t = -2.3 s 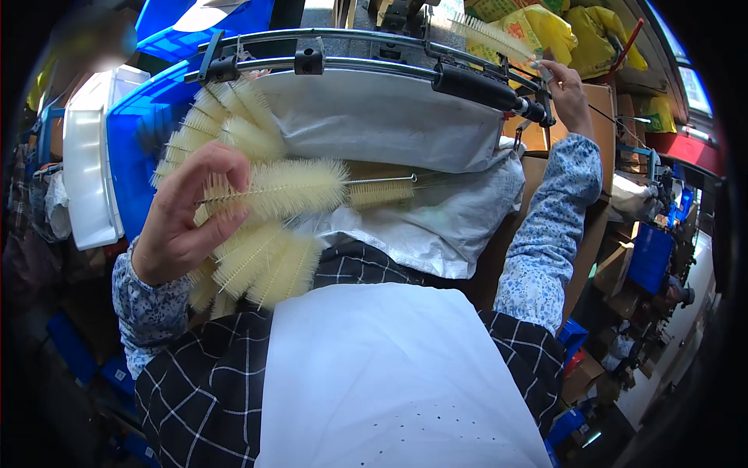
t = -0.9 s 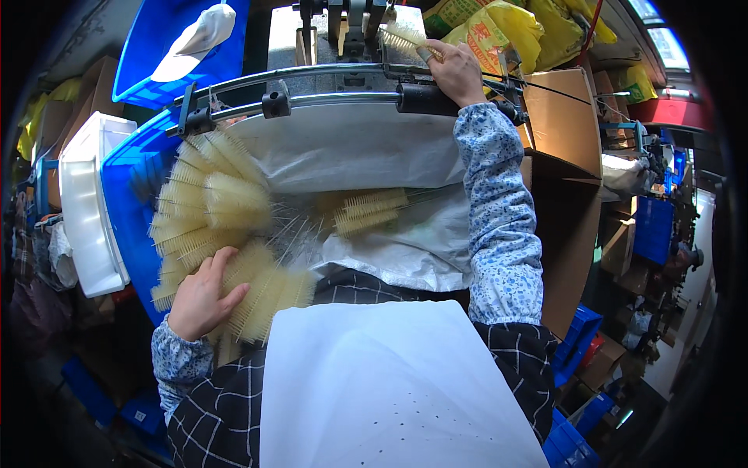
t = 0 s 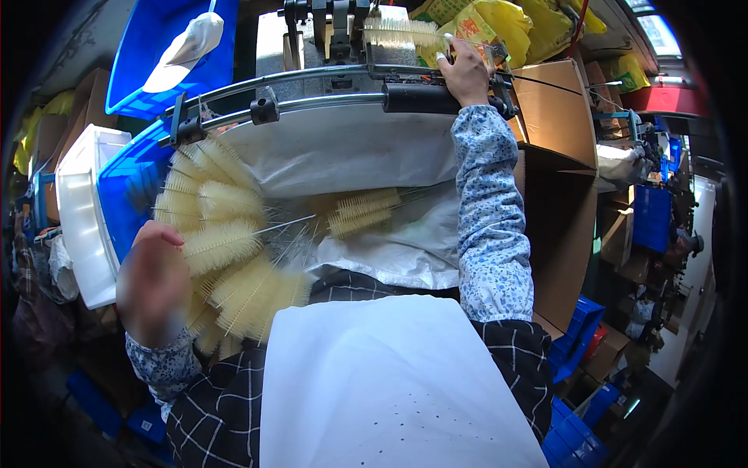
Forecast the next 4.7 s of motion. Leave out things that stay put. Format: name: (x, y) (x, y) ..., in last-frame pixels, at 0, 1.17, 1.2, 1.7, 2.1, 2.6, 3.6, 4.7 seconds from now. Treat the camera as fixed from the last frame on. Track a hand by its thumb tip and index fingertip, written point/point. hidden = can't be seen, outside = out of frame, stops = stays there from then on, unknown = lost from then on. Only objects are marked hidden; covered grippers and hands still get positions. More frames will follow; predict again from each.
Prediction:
cream bottle brush with wire handle: (411, 34) (355, 29) (361, 30) (415, 31) (398, 92) (363, 222) stops
cream bottle brush with wire handle: (226, 243) (230, 245) (231, 246) (242, 240) (329, 218) (399, 39) (408, 34) (345, 30)
cream bottle brush with wire handle: hidden hidden hidden hidden hidden (249, 286) (226, 267) (232, 277)
sliding machine carriage with black grip: (421, 98) (365, 97) (372, 97) (429, 95) (421, 98) (421, 98) (422, 98) (352, 96)
left hand: (179, 275)/(173, 241) (187, 280)/(184, 242) (187, 280)/(184, 242) (184, 266)/(185, 219) (266, 248)/(274, 212) (253, 321)/(238, 271) (209, 290)/(194, 258) (193, 311)/(172, 282)
right hand: (438, 55)/(449, 36) (389, 48)/(395, 34) (396, 49)/(402, 34) (464, 42)/(460, 33) (395, 189)/(382, 172) (416, 52)/(413, 40) (430, 44)/(431, 23) (379, 45)/(387, 31)

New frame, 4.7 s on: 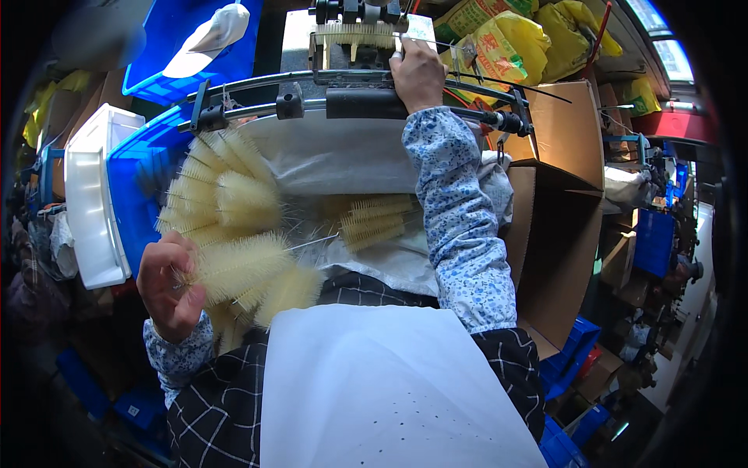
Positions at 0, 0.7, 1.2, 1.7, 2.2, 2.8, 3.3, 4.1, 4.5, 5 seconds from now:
cream bottle brush with wire handle: (365, 36) (414, 43) (465, 67) (428, 122) (365, 219) stops
cream bottle brush with wire handle: (240, 263) (231, 262) (259, 223) (315, 191) (408, 48) (406, 50) (404, 43) (418, 42) (401, 39) (337, 35)
cream bottle brush with wire handle: hidden hidden hidden hidden hidden (253, 271) (249, 256) (221, 259) (217, 266) (239, 264)
sliding machine carriage with black grip: (366, 103) (420, 107) (432, 112) (432, 112) (432, 112) (432, 112) (432, 112) (427, 109) (410, 106) (326, 104)
left hand: (199, 292)/(182, 263) (178, 285)/(165, 256) (194, 231)/(193, 204) (272, 251)/(262, 227) (243, 297)/(233, 264) (250, 295)/(240, 267) (220, 276)/(221, 264) (176, 297)/(168, 279) (172, 308)/(162, 287) (190, 305)/(183, 284)
right hand: (396, 55)/(405, 41) (444, 63)/(451, 52) (505, 96)/(499, 79) (352, 191)/(336, 175) (427, 60)/(419, 47) (420, 59)/(414, 49) (419, 45)/(405, 34) (448, 64)/(457, 50) (435, 60)/(441, 45) (372, 55)/(380, 41)

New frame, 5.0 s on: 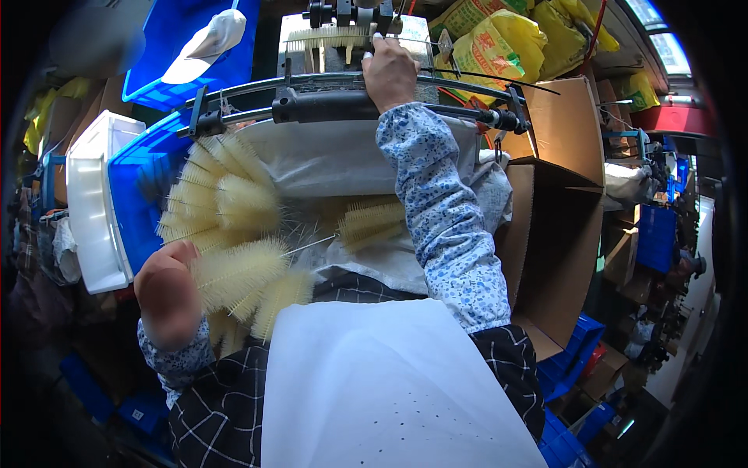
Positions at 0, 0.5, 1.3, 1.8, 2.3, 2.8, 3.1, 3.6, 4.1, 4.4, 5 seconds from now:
cream bottle brush with wire handle: (335, 37) (393, 42) (370, 221) (370, 221) (370, 221) hidden hidden hidden hidden hidden hidden
cream bottle brush with wire handle: (243, 268) (233, 262) (328, 191) (411, 52) (409, 52) (401, 44) (408, 43) (410, 41) (369, 38) (335, 36) (421, 43)
cream bottle brush with wire handle: hidden hidden hidden (252, 213) (240, 213) (245, 213) (249, 214) (249, 212) (243, 221) (254, 220) (228, 219)
sliding machine carriage with black grip: (327, 106) (407, 107) (431, 109) (431, 109) (431, 109) (431, 109) (431, 109) (422, 107) (380, 104) (328, 103) (435, 108)
left hand: (193, 310)/(185, 289) (183, 297)/(172, 277) (265, 216)/(263, 181) (237, 219)/(235, 186) (215, 219)/(213, 194) (227, 234)/(211, 204) (234, 238)/(216, 205) (236, 237)/(218, 204) (232, 246)/(213, 212) (243, 247)/(224, 211) (201, 242)/(186, 208)
right hand: (371, 56)/(379, 42) (427, 61)/(435, 48) (420, 191)/(401, 148) (439, 67)/(428, 51) (428, 64)/(420, 50) (423, 50)/(408, 38) (436, 51)/(422, 35) (442, 63)/(452, 48) (408, 57)/(414, 43) (372, 55)/(381, 40) (460, 58)/(463, 49)

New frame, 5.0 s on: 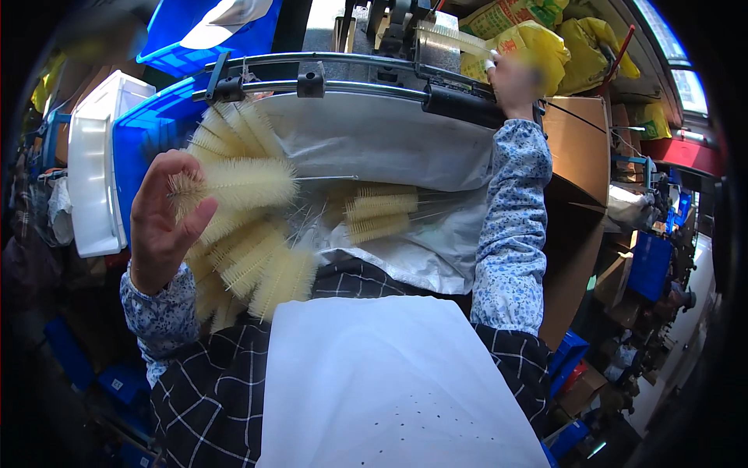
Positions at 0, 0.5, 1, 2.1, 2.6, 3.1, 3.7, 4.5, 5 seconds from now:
cream bottle brush with wire handle: (459, 41) (459, 131) (394, 210) (394, 210) (394, 210) (394, 210) (394, 210) (394, 210) hidden
cream bottle brush with wire handle: (245, 184) (313, 179) (451, 50) (451, 41) (447, 38) (415, 29) (411, 29) (469, 104) (394, 222)
cream bottle brush with wire handle: hidden hidden (265, 188) (260, 189) (270, 186) (275, 189) (277, 191) (320, 180) (441, 59)
sliding machine carriage with black grip: (463, 106) (468, 108) (468, 108) (468, 108) (454, 104) (416, 94) (409, 94) (467, 109) (467, 109)
left hand: (211, 205)/(200, 165) (249, 193)/(263, 147) (245, 202)/(255, 153) (219, 212)/(226, 180) (228, 210)/(234, 178) (228, 213)/(237, 181) (230, 214)/(238, 182) (255, 192)/(261, 157) (238, 237)/(236, 192)
right hand: (495, 63)/(499, 54) (521, 138)/(513, 114) (471, 73)/(468, 59) (479, 56)/(478, 37) (479, 65)/(488, 51) (448, 54)/(455, 42) (443, 54)/(450, 41) (527, 136)/(522, 112) (454, 86)/(450, 65)

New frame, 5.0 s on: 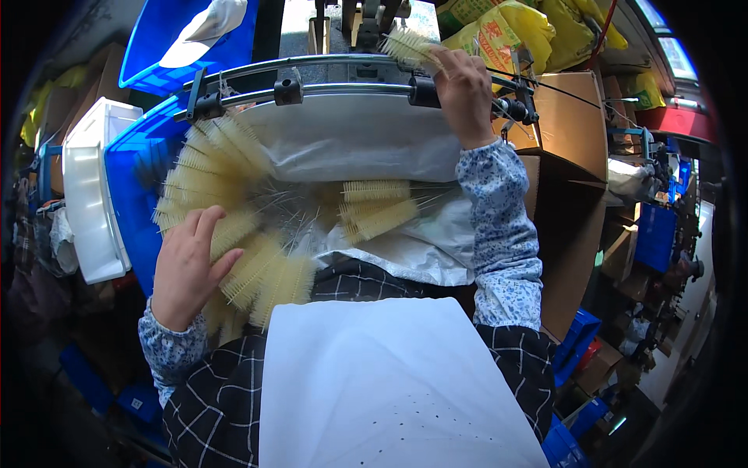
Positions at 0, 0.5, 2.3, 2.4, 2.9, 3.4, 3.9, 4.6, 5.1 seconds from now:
cream bottle brush with wire handle: (411, 48) (415, 34) (426, 28) (425, 28) (412, 26) (414, 27) (409, 25) (388, 16) (402, 21)
cream bottle brush with wire handle: (236, 227) (242, 231) (245, 199) (256, 193) stops
sliding machine carriage with black grip: (446, 95) (446, 95) (438, 94) (435, 94) (426, 91) (417, 88) (408, 86) (365, 77) (397, 82)
left hand: (231, 255)/(222, 212) (221, 262)/(215, 235) (220, 224)/(220, 191) (279, 178)/(290, 128) (538, 115)/(527, 69) (536, 119)/(518, 89) (544, 119)/(517, 90) (535, 109)/(503, 78) (541, 115)/(512, 76)
right hand: (429, 73)/(421, 53) (436, 45)/(430, 31) (457, 51)/(468, 35) (457, 51)/(465, 35) (444, 54)/(454, 37) (449, 56)/(458, 38) (445, 53)/(452, 35) (432, 46)/(439, 29) (435, 47)/(442, 32)

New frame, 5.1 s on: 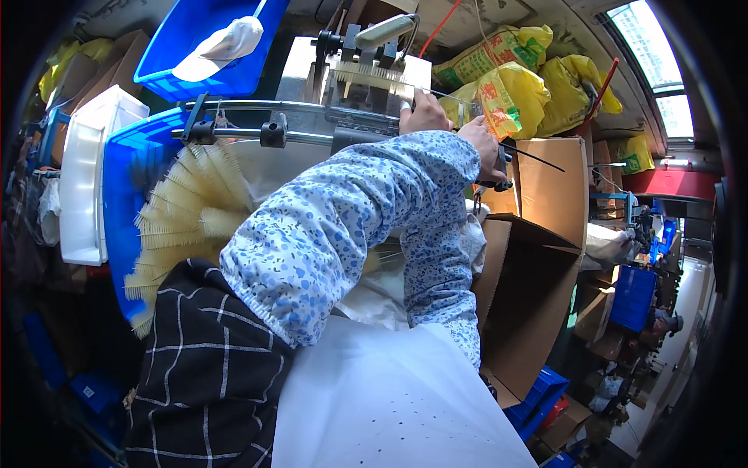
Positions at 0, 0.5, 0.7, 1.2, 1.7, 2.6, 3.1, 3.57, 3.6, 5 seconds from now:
cream bottle brush with wire handle: (379, 81) (396, 88) (404, 89) (447, 92) (346, 242) (271, 259) (272, 257) (343, 253) (346, 254) (379, 253)
sliding machine carriage with black grip: (365, 140) (387, 148) (394, 150) (412, 155) (403, 160) stops
left hand: (504, 182)/(482, 141) (515, 177)/(501, 145) (493, 222)/(510, 186) (205, 295)/(215, 252) (254, 279)/(271, 252) (258, 186)/(270, 193) (248, 181)/(263, 186) (257, 232)/(267, 236) (258, 236)/(267, 239) (314, 333)/(305, 330)
right hand: (405, 109)/(415, 94) (423, 117)/(436, 102) (440, 107)/(449, 94) (490, 113)/(486, 105) (364, 289)/(347, 293) (289, 317)/(275, 324) (291, 318)/(276, 324) (358, 288)/(336, 295) (360, 288)/(338, 295) (443, 237)/(427, 229)

